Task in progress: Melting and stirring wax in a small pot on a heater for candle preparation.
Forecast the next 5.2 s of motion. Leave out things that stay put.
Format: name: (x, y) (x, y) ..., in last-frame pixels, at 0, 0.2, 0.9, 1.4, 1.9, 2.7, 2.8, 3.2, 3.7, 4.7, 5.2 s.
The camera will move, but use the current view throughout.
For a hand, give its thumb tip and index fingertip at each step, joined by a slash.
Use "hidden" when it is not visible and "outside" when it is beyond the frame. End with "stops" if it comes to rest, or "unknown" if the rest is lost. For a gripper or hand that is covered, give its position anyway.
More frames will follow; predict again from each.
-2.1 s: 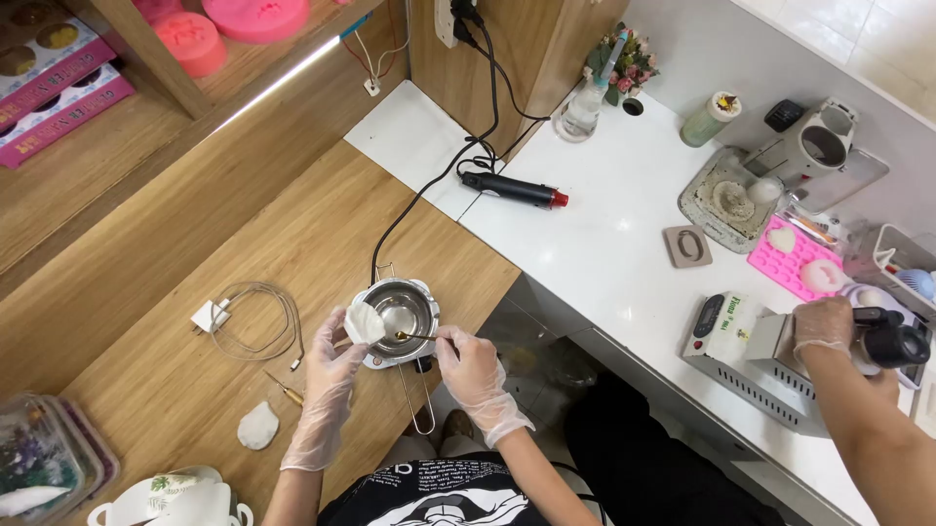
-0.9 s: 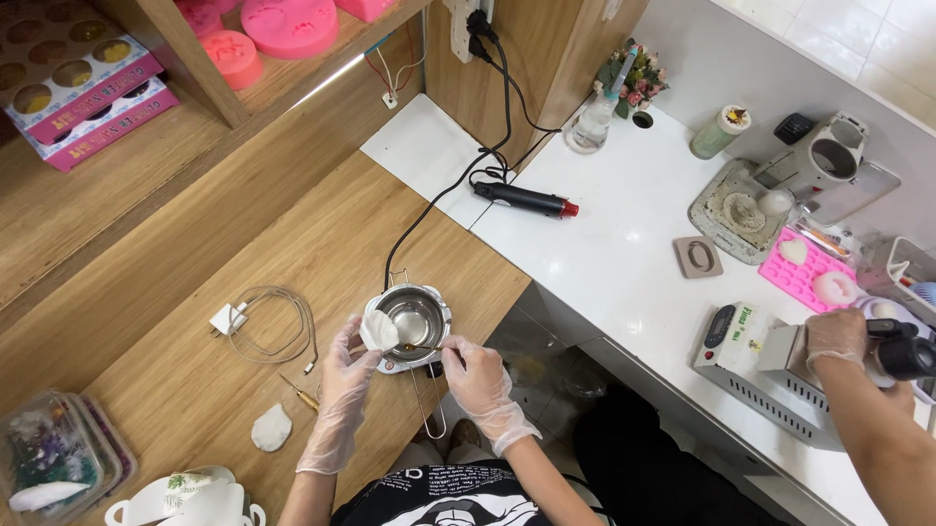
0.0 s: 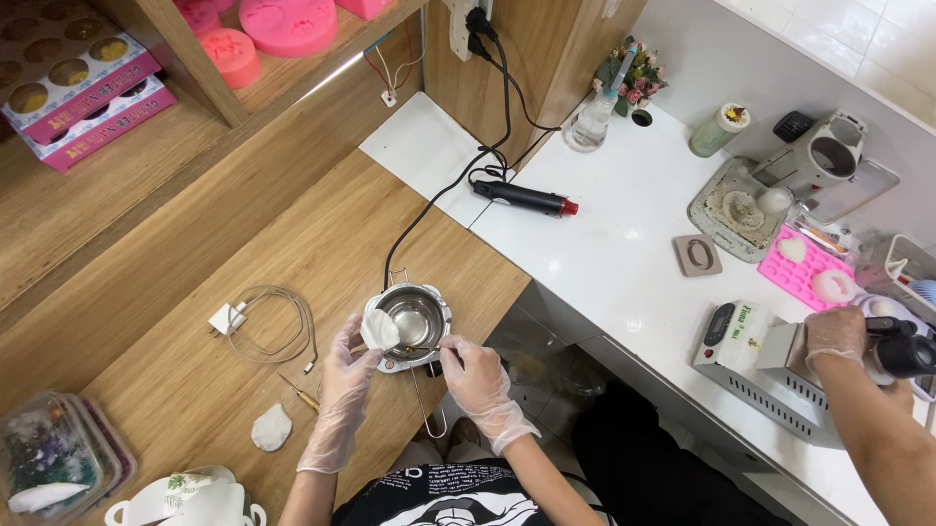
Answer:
white petal-shaped silicone mold: (380, 330) (379, 331) (367, 329) (355, 324) (368, 318) (372, 327) (373, 328) (380, 323) (372, 326) (371, 316) (367, 320)
long gold spoon: (423, 348) (423, 350) (424, 339) (417, 334) (410, 324) (433, 321) (432, 313) (430, 310) (424, 318) (432, 305) (432, 314)
left hand: (379, 350)/(360, 318) (379, 351)/(360, 318) (368, 350)/(348, 317) (355, 346)/(330, 315) (367, 342)/(347, 308) (361, 342)/(350, 318) (363, 341)/(355, 317) (369, 338)/(360, 313) (362, 341)/(350, 316) (364, 340)/(350, 307) (364, 343)/(344, 311)
right hand: (444, 348)/(443, 345) (443, 349)/(441, 347) (447, 338)/(445, 333) (453, 328)/(447, 329) (454, 330)/(447, 327) (470, 321)/(463, 320) (473, 316)/(468, 315) (467, 314)/(462, 311) (459, 308)/(454, 311) (463, 310)/(461, 304) (471, 314)/(464, 314)

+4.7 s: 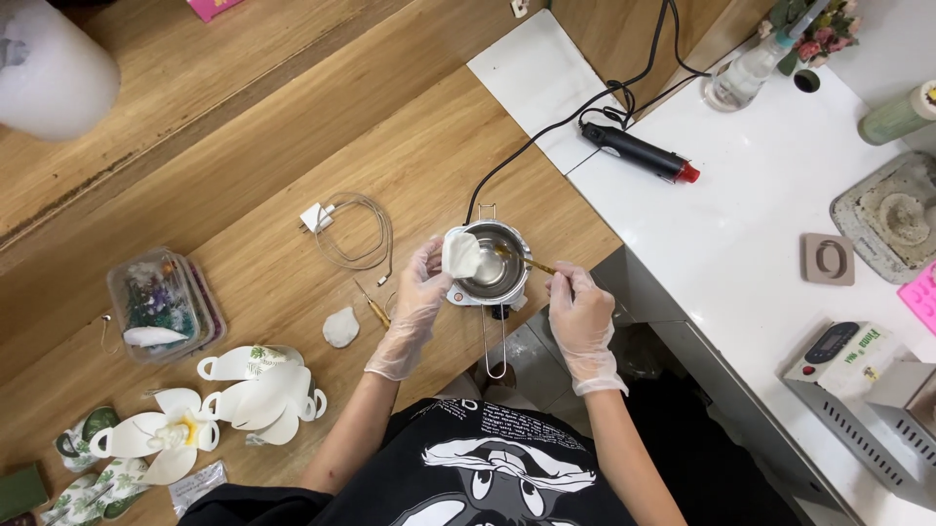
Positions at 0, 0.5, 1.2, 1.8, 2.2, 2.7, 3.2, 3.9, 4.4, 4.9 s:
white petal-shaped silicone mold: (461, 254) (456, 257) (464, 257) (458, 257) (466, 258) (464, 263) (476, 265) (470, 265) (474, 264) (483, 260)
long gold spoon: (526, 260) (521, 268) (530, 266) (519, 263) (521, 268) (511, 273) (505, 267) (523, 264) (522, 256) (517, 266)
left hand: (449, 276)/(442, 240) (448, 278)/(435, 242) (455, 279)/(445, 243) (452, 278)/(438, 244) (459, 277)/(447, 243) (452, 280)/(446, 249) (451, 265)/(461, 255) (450, 273)/(457, 251) (455, 268)/(465, 254) (461, 265)/(469, 246)

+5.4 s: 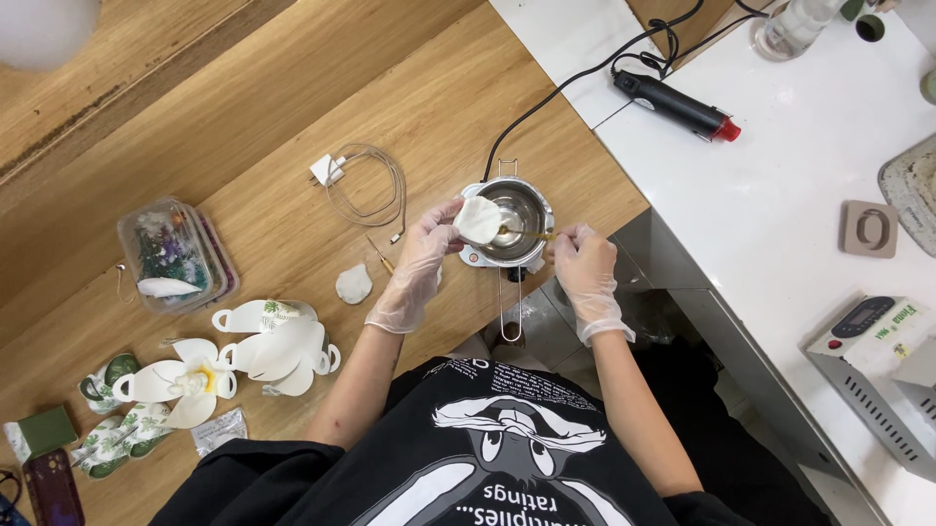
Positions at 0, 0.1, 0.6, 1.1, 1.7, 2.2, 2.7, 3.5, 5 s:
white petal-shaped silicone mold: (478, 219) (477, 221) (494, 221) (485, 221) (479, 223) (494, 220) (479, 218) (473, 199) (477, 197)
long gold spoon: (528, 234) (524, 241) (517, 229) (555, 209) (535, 226) (533, 222) (539, 223) (523, 233) (533, 239)
left hand: (455, 229)/(464, 202) (458, 228)/(467, 206) (470, 224)/(477, 205) (465, 223)/(470, 205) (456, 220)/(466, 210) (468, 213)/(478, 204) (471, 225)/(465, 197) (466, 218)/(452, 188) (480, 221)/(457, 187)
right hand: (562, 234)/(557, 238) (559, 242)/(552, 244) (567, 247)/(559, 241) (597, 227)/(590, 219) (577, 237)/(572, 235) (576, 244)/(568, 238) (571, 228)/(568, 230) (565, 258)/(559, 250) (577, 264)/(571, 256)

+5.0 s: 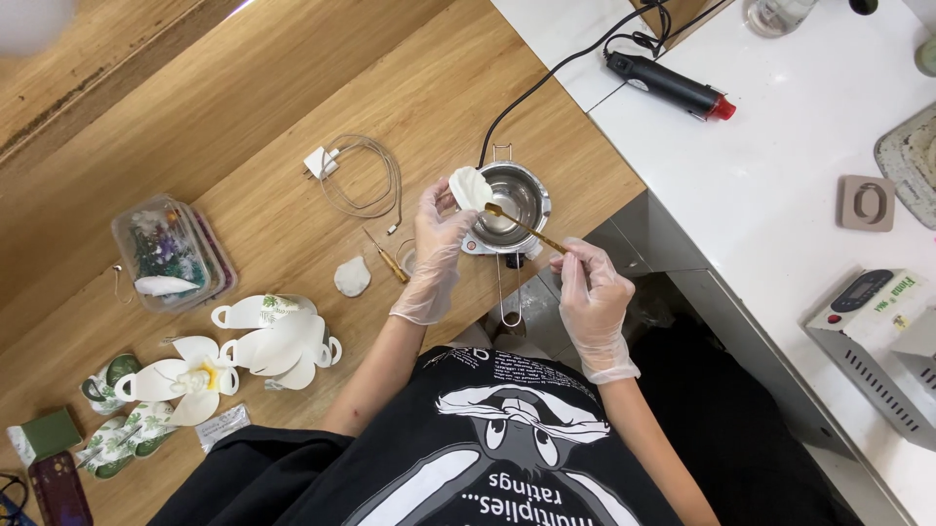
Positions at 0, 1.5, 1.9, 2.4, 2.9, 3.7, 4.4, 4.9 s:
white petal-shaped silicone mold: (469, 188) (464, 190) (462, 191) (458, 192) (466, 194) (466, 194) (493, 211) (482, 209)
long gold spoon: (526, 229) (531, 217) (537, 211) (520, 213) (536, 211) (527, 215) (534, 213) (535, 208)
left hand: (473, 213)/(449, 179) (465, 214)/(441, 178) (460, 215)/(435, 179) (459, 217)/(433, 178) (467, 216)/(443, 179) (462, 219)/(441, 175) (472, 218)/(467, 194) (467, 219)/(458, 192)
right hand: (572, 254)/(565, 246) (575, 241)/(569, 234) (579, 230)/(573, 225) (557, 212)/(552, 215) (588, 229)/(582, 225) (566, 216)/(559, 217) (582, 231)/(574, 225) (571, 210)/(567, 210)

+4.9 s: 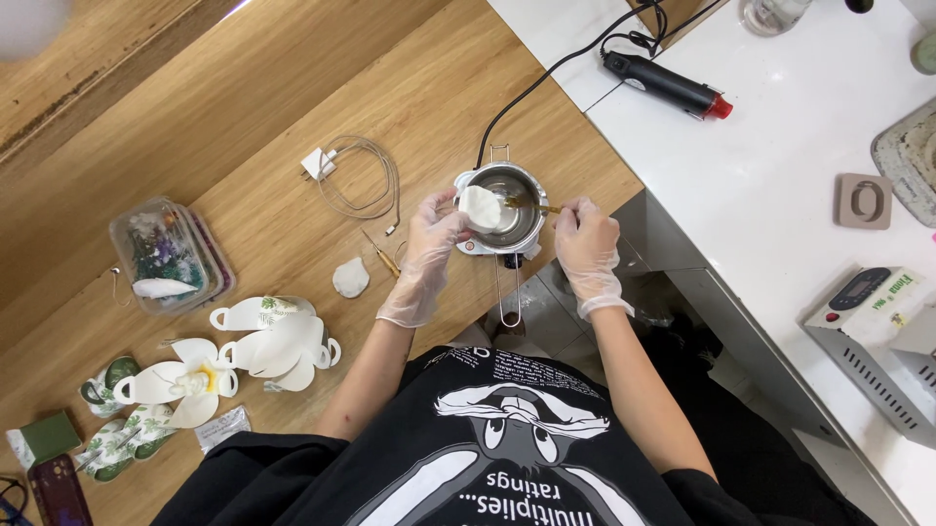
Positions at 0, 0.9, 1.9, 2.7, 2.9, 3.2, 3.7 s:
right hand: (568, 208)/(564, 208) (578, 226)/(570, 221) (580, 225)/(574, 221) (565, 205)/(562, 205) (560, 214)/(568, 201) (544, 215)/(543, 199) (595, 224)/(594, 207)

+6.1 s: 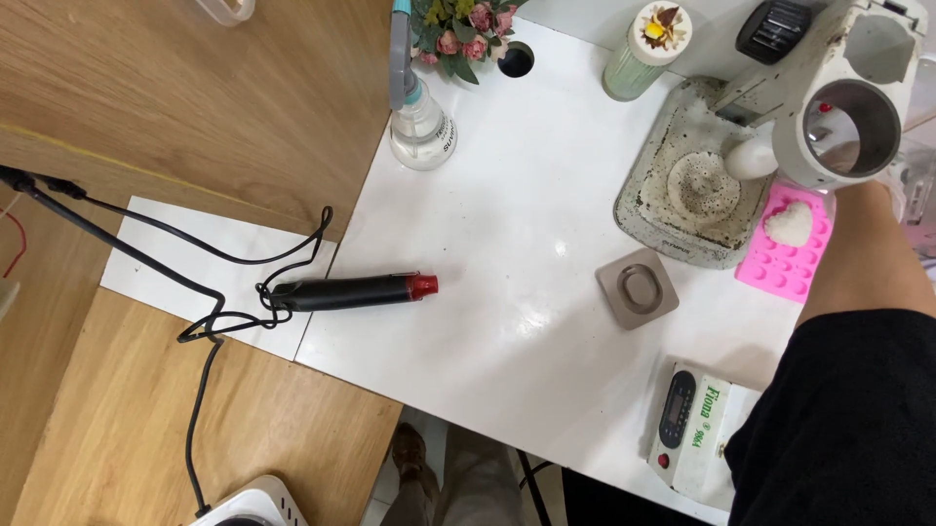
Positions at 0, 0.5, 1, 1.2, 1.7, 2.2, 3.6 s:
white petal-shaped silicone mold: hidden hidden (249, 430) (329, 384) (414, 358) (428, 350) (419, 345)
small white stick tool: hidden hidden hidden (808, 210) (459, 395) (454, 386) (445, 380)

